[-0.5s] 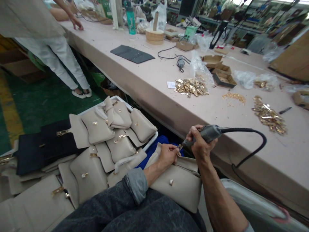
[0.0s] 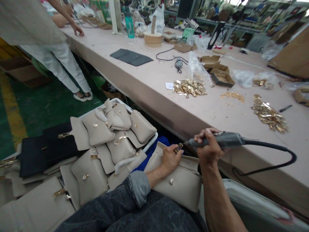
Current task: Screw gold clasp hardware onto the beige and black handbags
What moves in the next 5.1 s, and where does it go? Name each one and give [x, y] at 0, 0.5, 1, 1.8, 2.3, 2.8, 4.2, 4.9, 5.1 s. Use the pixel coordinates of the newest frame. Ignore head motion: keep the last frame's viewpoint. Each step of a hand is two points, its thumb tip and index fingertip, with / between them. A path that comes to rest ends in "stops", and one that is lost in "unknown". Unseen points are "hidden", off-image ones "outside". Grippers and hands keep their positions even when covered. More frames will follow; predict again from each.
gray corded electric screwdriver: [216, 140] [216, 143] [208, 142] [208, 143] [212, 143] [218, 143] [216, 144] stops
left hand: [182, 150]/[182, 152] [181, 150]/[181, 154] [181, 150]/[181, 154] [180, 150]/[180, 154] [181, 150]/[180, 155] [181, 146]/[182, 153] [181, 142]/[181, 150] stops
right hand: [206, 130]/[209, 133] [205, 132]/[208, 134] [196, 132]/[199, 135] [197, 132]/[200, 134] [202, 133]/[204, 134] [213, 134]/[215, 135] stops

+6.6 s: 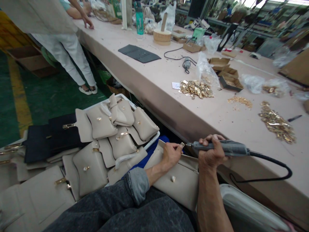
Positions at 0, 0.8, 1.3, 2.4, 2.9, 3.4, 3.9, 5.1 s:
gray corded electric screwdriver: [218, 148] [218, 146] [223, 140] [252, 114] [248, 110] [255, 111] [260, 114] [252, 128]
beige handbag: [176, 179] [176, 178] [181, 172] [194, 142] [193, 145] [196, 145] [196, 145] [199, 145]
gold clasp plate: [182, 145] [182, 145] [188, 141] [204, 120] stops
left hand: [182, 145]/[184, 153] [182, 148]/[183, 151] [187, 144]/[189, 147] [205, 122]/[207, 123] [202, 126]/[202, 124] [205, 124]/[202, 124] [206, 123]/[203, 124] [204, 124]/[205, 128]
right hand: [214, 137]/[216, 138] [211, 134]/[212, 137] [219, 128]/[219, 131] [248, 96]/[247, 101] [244, 92]/[245, 97] [253, 93]/[255, 98] [261, 98]/[262, 103] [259, 117]/[259, 121]

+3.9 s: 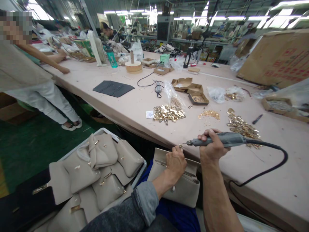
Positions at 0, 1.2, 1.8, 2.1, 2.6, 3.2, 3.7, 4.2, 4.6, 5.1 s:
gray corded electric screwdriver: [217, 140] [221, 147] [216, 143] stops
beige handbag: [176, 179] [177, 180] [176, 179] [177, 180] [176, 162] [173, 168] [180, 166] [179, 174] [179, 165] [177, 164]
gold clasp plate: [181, 147] [180, 149] [178, 150] [179, 149] [183, 136] [186, 137] [183, 139] [182, 147] [186, 137] [185, 140]
left hand: [180, 151]/[179, 151] [179, 153]/[180, 158] [179, 152]/[181, 154] [179, 152]/[182, 155] [184, 141]/[184, 140] [185, 135]/[183, 131] [178, 135]/[174, 128] [181, 147]/[181, 152] [184, 135]/[181, 139] [184, 138]/[184, 137]
right hand: [210, 131]/[213, 133] [221, 139]/[223, 141] [213, 134]/[220, 140] [222, 142]/[228, 145] [183, 154]/[186, 147] [188, 146]/[186, 147] [188, 151]/[184, 153] [187, 156]/[185, 158] [190, 142]/[189, 145] [189, 143]/[188, 144]

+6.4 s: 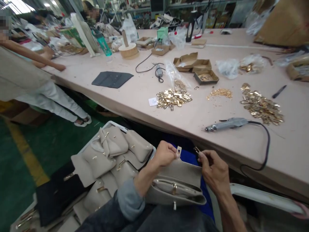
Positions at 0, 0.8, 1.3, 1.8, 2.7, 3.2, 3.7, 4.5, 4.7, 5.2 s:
gold clasp plate: [197, 151] [177, 148] [177, 149] [178, 149] [179, 150] [179, 150] [178, 151] [178, 154] [176, 153] [177, 149]
left hand: [178, 157]/[178, 155] [174, 151]/[176, 149] [174, 152]/[177, 150] [176, 152]/[177, 152] [179, 155]/[180, 156] [178, 156]/[181, 158] [177, 156]/[181, 158] [176, 156]/[179, 155] [177, 154]/[178, 156] [177, 152]/[178, 154]
right hand: [200, 155]/[201, 157] [175, 144]/[176, 144] [176, 144]/[176, 145] [176, 145]/[177, 143] [180, 151]/[177, 147] [179, 151]/[175, 147] [177, 151]/[174, 149] [176, 150]/[174, 148] [178, 148]/[177, 147] [218, 120]/[244, 125]

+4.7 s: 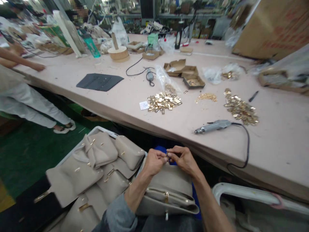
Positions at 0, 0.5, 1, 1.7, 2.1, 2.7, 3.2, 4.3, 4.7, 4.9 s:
gray corded electric screwdriver: [213, 127] [214, 124] [229, 129] [224, 130] [223, 129] [225, 133] [207, 147] [198, 149] [200, 149] [202, 149]
right hand: [171, 152]/[169, 151] [207, 122]/[229, 126] [230, 120]/[228, 120] [224, 119]/[224, 123] [223, 119]/[222, 123] [225, 121]/[224, 124] [194, 137]/[199, 140] [183, 140]/[185, 142] [189, 139]/[192, 141] [193, 139]/[197, 142]

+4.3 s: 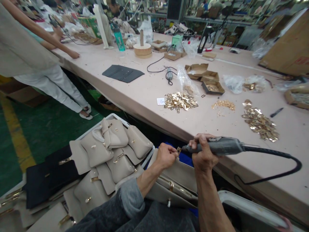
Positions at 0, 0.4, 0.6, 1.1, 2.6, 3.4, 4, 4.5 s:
gray corded electric screwdriver: [214, 147] [215, 147] [216, 148] [218, 150] [216, 148] [202, 146] [206, 146] [243, 160]
left hand: [177, 155]/[179, 155] [178, 155]/[180, 155] [179, 153]/[179, 156] [179, 152]/[180, 156] [180, 155]/[181, 157] [180, 157]/[181, 161] [180, 158]/[181, 161] [181, 155]/[180, 155]
right hand: [201, 136]/[201, 139] [206, 137]/[207, 139] [210, 137]/[212, 141] [212, 139]/[213, 143] [203, 137]/[202, 141] [183, 140]/[188, 145] [188, 142]/[192, 146] [237, 150]/[233, 149]

